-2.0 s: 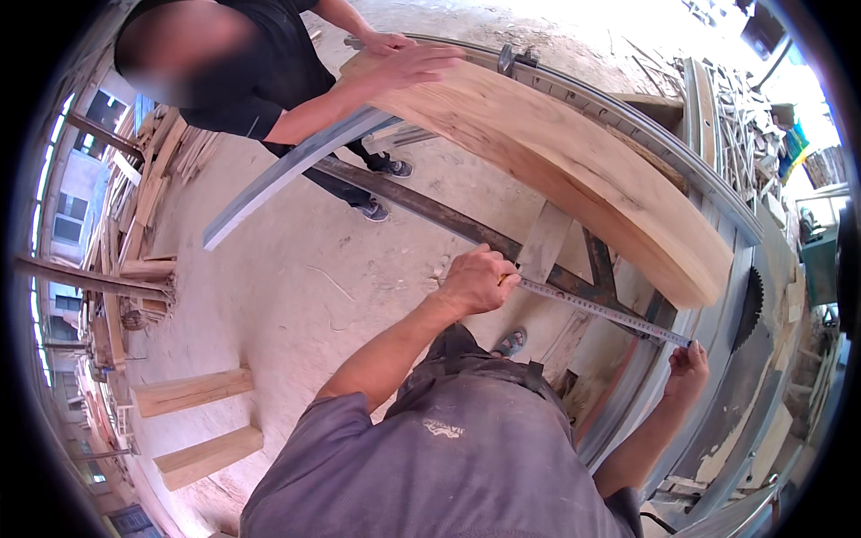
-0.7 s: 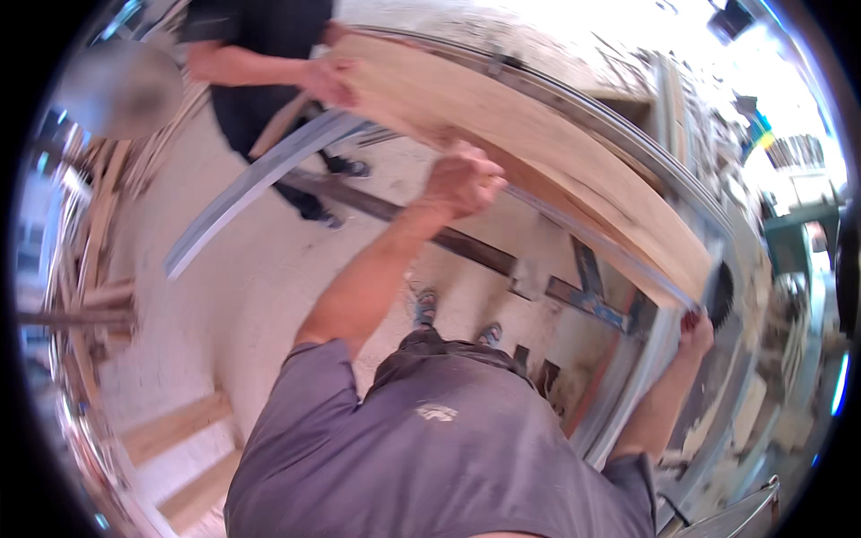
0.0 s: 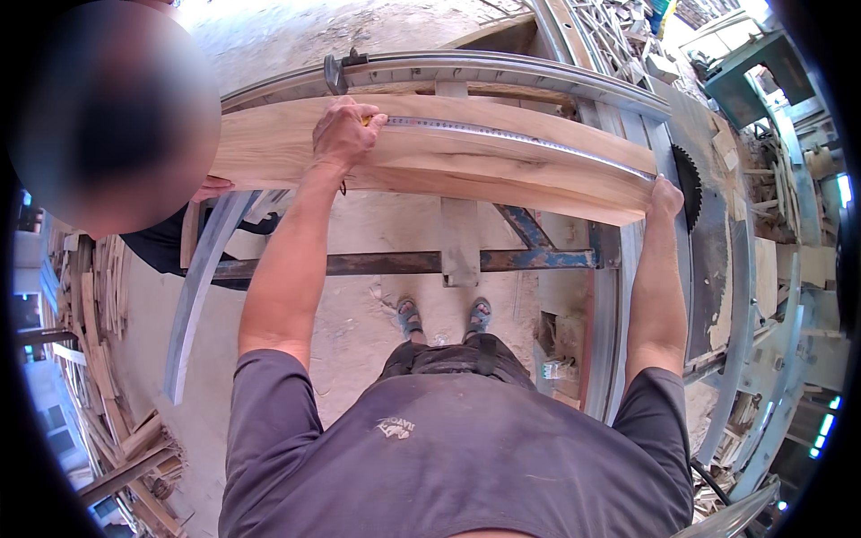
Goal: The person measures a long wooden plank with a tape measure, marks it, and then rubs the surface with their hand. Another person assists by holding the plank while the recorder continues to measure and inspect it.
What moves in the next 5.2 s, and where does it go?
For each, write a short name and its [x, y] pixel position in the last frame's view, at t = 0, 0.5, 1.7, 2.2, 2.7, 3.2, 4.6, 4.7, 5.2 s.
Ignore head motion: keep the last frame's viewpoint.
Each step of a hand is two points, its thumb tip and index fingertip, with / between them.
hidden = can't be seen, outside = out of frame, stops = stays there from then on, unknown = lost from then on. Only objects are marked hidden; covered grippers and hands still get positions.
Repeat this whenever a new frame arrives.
yellow tape measure: [369, 121] [375, 123] [398, 125] [401, 144] [405, 239] [409, 204] [652, 195] [652, 194] [643, 232]
left hand: [383, 117]/[376, 111] [382, 118]/[376, 114] [390, 118]/[387, 118] [393, 140]/[391, 141] [389, 221]/[395, 216] [352, 314]/[354, 316] [413, 332]/[402, 320] [417, 334]/[405, 323] [425, 351]/[413, 340]
right hand: [660, 174]/[654, 183] [658, 175]/[660, 184] [433, 145]/[437, 142] [433, 164]/[447, 163] [396, 195]/[392, 211] [376, 183]/[383, 183] [654, 195]/[654, 201] [654, 194]/[654, 201] [639, 223]/[646, 231]

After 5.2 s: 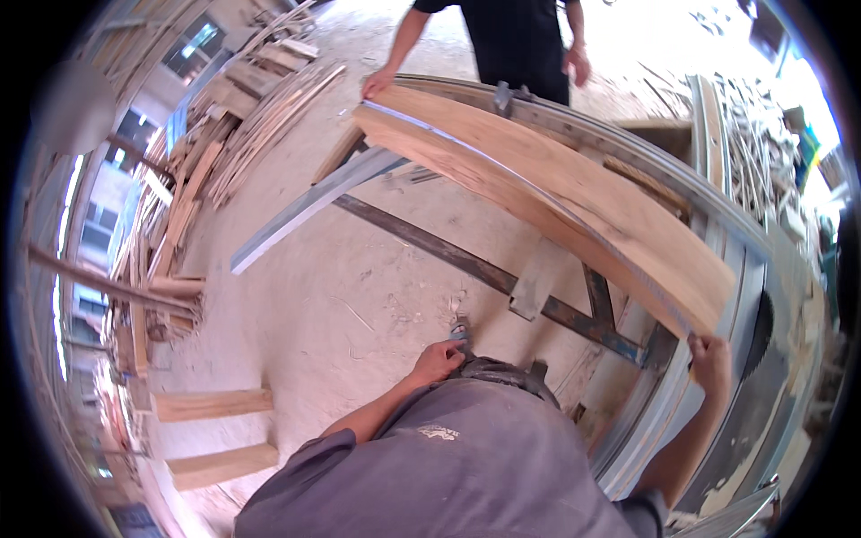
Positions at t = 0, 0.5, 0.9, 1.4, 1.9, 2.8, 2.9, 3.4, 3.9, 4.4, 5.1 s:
yellow tape measure: [696, 350] [536, 346] [393, 297] [373, 286] [354, 271] [341, 244] [340, 248] [342, 268] [352, 279] [355, 277] [351, 283]
left hand: [460, 357]/[457, 344] [424, 318]/[428, 308] [385, 281]/[403, 275] [373, 282]/[387, 270] [360, 275]/[363, 276] [348, 251]/[351, 251] [347, 255]/[350, 255] [348, 273]/[351, 274] [355, 284]/[356, 284] [357, 278]/[357, 282] [342, 275]/[361, 278]
right hand: [695, 338]/[699, 351] [526, 324]/[531, 334] [393, 284]/[393, 288] [390, 278]/[387, 274] [461, 322]/[465, 316] [409, 314]/[416, 310] [409, 315]/[415, 311] [401, 318]/[406, 313] [390, 313]/[392, 306] [366, 287]/[371, 283] [369, 283]/[366, 279]

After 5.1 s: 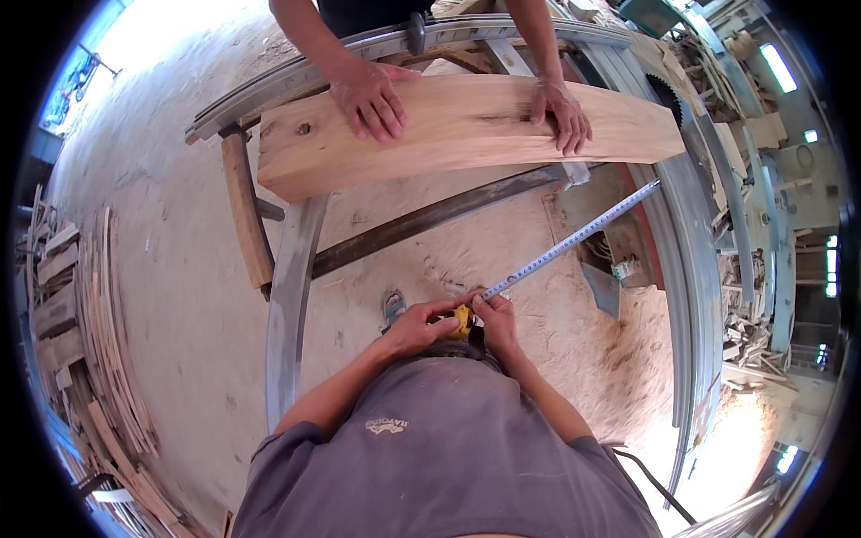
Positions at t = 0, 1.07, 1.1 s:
yellow tape measure: [460, 320] [504, 362] [503, 364]
left hand: [454, 322]/[459, 306] [417, 325]/[415, 311] [416, 326]/[414, 312]
right hand: [473, 299]/[461, 301] [498, 349]/[501, 354] [496, 346]/[498, 351]

